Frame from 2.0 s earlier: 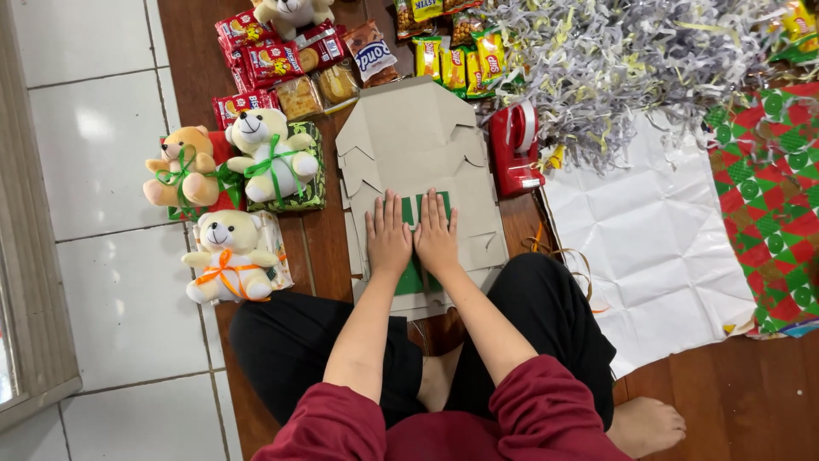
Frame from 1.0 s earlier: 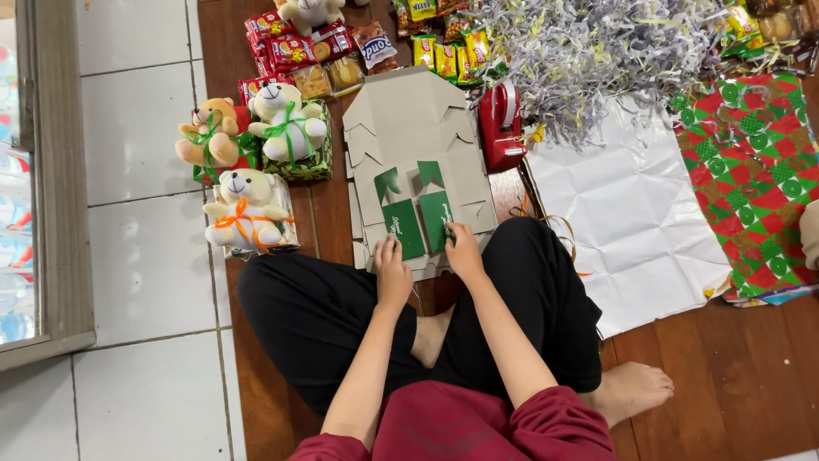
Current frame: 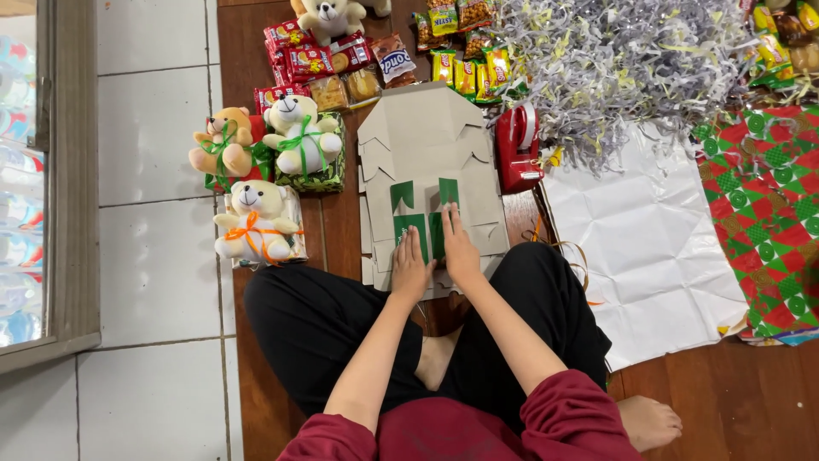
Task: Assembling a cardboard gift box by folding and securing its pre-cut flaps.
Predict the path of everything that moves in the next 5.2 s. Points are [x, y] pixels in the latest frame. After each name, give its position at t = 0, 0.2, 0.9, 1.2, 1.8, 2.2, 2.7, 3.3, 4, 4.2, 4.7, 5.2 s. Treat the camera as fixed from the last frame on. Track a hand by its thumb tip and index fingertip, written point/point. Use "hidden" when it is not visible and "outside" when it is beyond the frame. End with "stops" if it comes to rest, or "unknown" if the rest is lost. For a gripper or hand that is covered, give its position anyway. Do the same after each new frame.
left hand: [435, 262]/[416, 229] [433, 262]/[419, 222] [436, 266]/[406, 218] [438, 267]/[408, 219] [436, 264]/[407, 217] [431, 258]/[404, 214] [433, 261]/[402, 213] [420, 256]/[402, 214] [405, 250]/[406, 213] [406, 251]/[407, 213] [400, 237]/[402, 213] [434, 205]/[411, 177]
right hand: [455, 260]/[447, 209] [451, 262]/[444, 207] [455, 243]/[441, 192] [446, 262]/[444, 188] [445, 265]/[451, 216] [439, 283]/[437, 254] [448, 221]/[437, 178] [429, 247]/[421, 213] [413, 274]/[425, 224] [409, 257]/[425, 218] [412, 244]/[429, 216] [413, 250]/[430, 219]

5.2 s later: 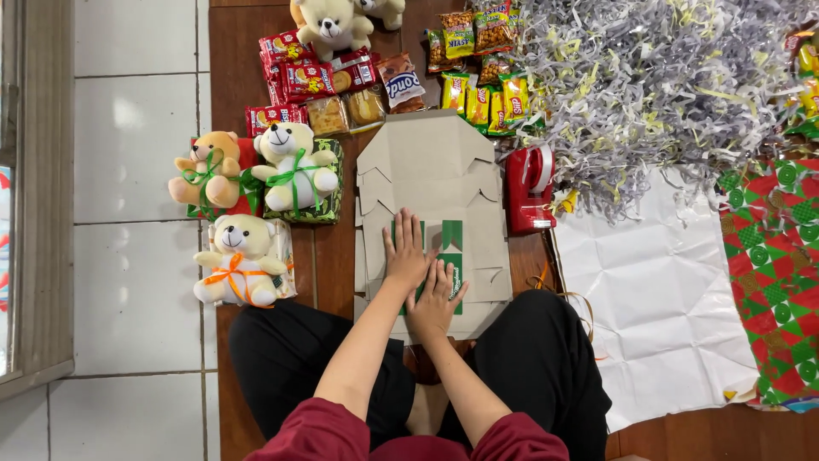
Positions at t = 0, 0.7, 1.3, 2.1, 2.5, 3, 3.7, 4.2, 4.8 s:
green and grey cardboard gift box: [429, 243] [432, 244] [430, 243] [429, 243] [433, 245] [433, 243] [434, 258] [430, 261] [416, 270]
left hand: [438, 248]/[416, 216] [440, 247]/[418, 216] [438, 250]/[419, 219] [430, 249]/[418, 219] [441, 251]/[417, 218] [440, 251]/[416, 217] [400, 312]/[398, 292] [393, 330]/[388, 306] [387, 332]/[379, 302]
right hand: [413, 292]/[434, 262] [436, 282]/[438, 261] [441, 235]/[448, 212] [430, 250]/[448, 227] [428, 277]/[443, 255] [396, 304]/[429, 268] [460, 290]/[467, 272] [459, 317]/[468, 299] [458, 314]/[476, 287]

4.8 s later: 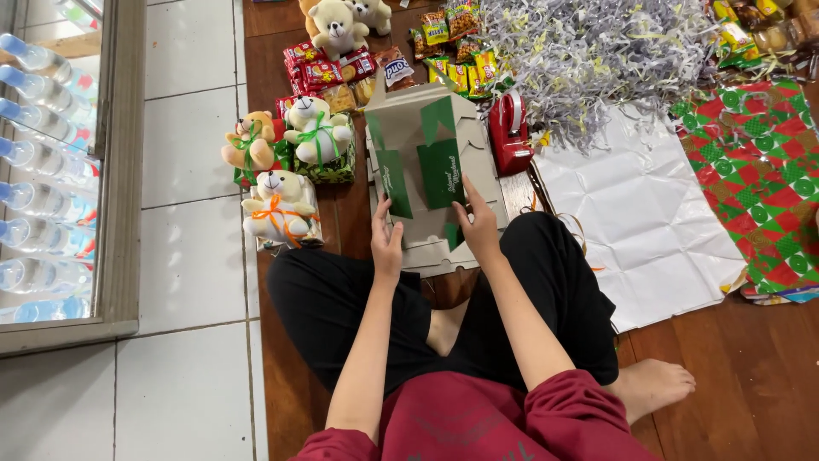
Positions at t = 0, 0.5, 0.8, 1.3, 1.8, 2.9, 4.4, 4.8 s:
green and grey cardboard gift box: [416, 166] [430, 188] [429, 187] [430, 187] [432, 186] [428, 194] stops
left hand: [399, 222]/[390, 198] [403, 246]/[399, 233] [411, 249]/[406, 236] [413, 252]/[409, 242] [407, 249]/[404, 239] [393, 245]/[389, 245] [405, 244]/[407, 247] [407, 247]/[400, 233]
right hand: [454, 205]/[465, 175] [461, 226]/[469, 217] [448, 229]/[450, 223] [440, 243]/[432, 234] [429, 242]/[426, 227] [412, 273]/[408, 232] [415, 250]/[417, 252] [412, 255]/[415, 251]

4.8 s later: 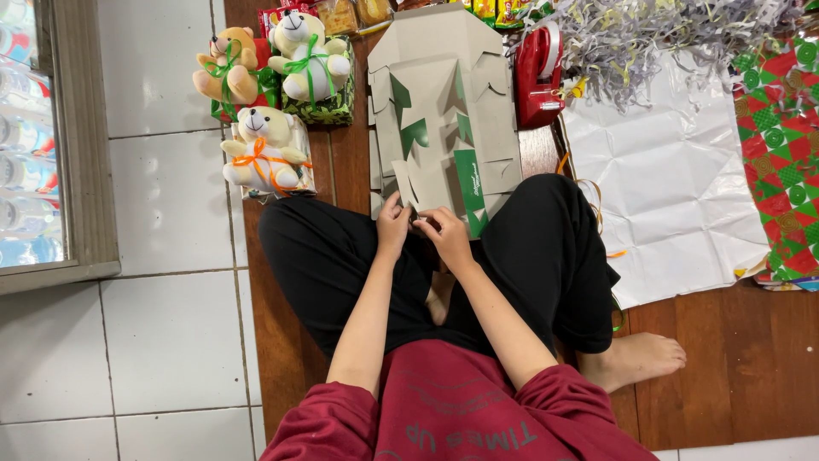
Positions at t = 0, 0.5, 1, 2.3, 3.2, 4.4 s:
right hand: [416, 221]/[419, 216] [421, 216]/[424, 219] [425, 214]/[429, 220] [415, 196]/[417, 205] [452, 181]/[464, 175] [444, 201]/[459, 174]

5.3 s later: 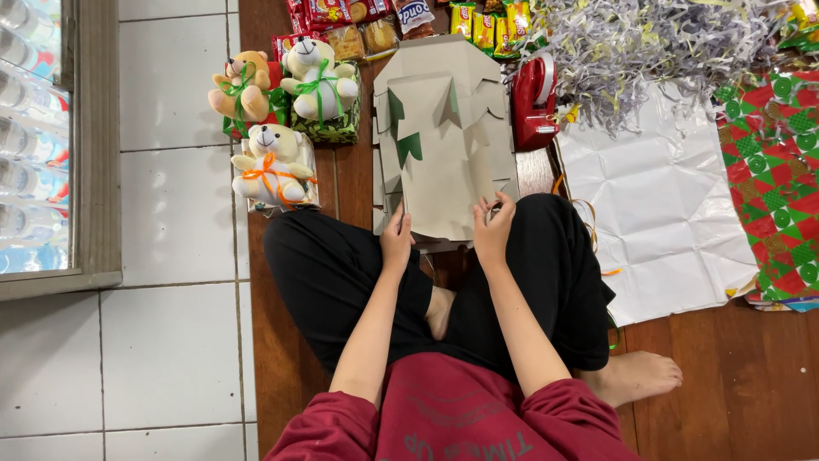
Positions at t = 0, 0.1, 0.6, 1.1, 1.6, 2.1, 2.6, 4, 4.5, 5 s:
right hand: [477, 207]/[497, 193] [483, 208]/[501, 191] [477, 204]/[482, 205] [484, 205]/[488, 202] [483, 204]/[489, 195] [470, 199]/[482, 206] [448, 216]/[474, 186] [470, 202]/[469, 197] [468, 200]/[467, 198] [464, 199]/[468, 196]

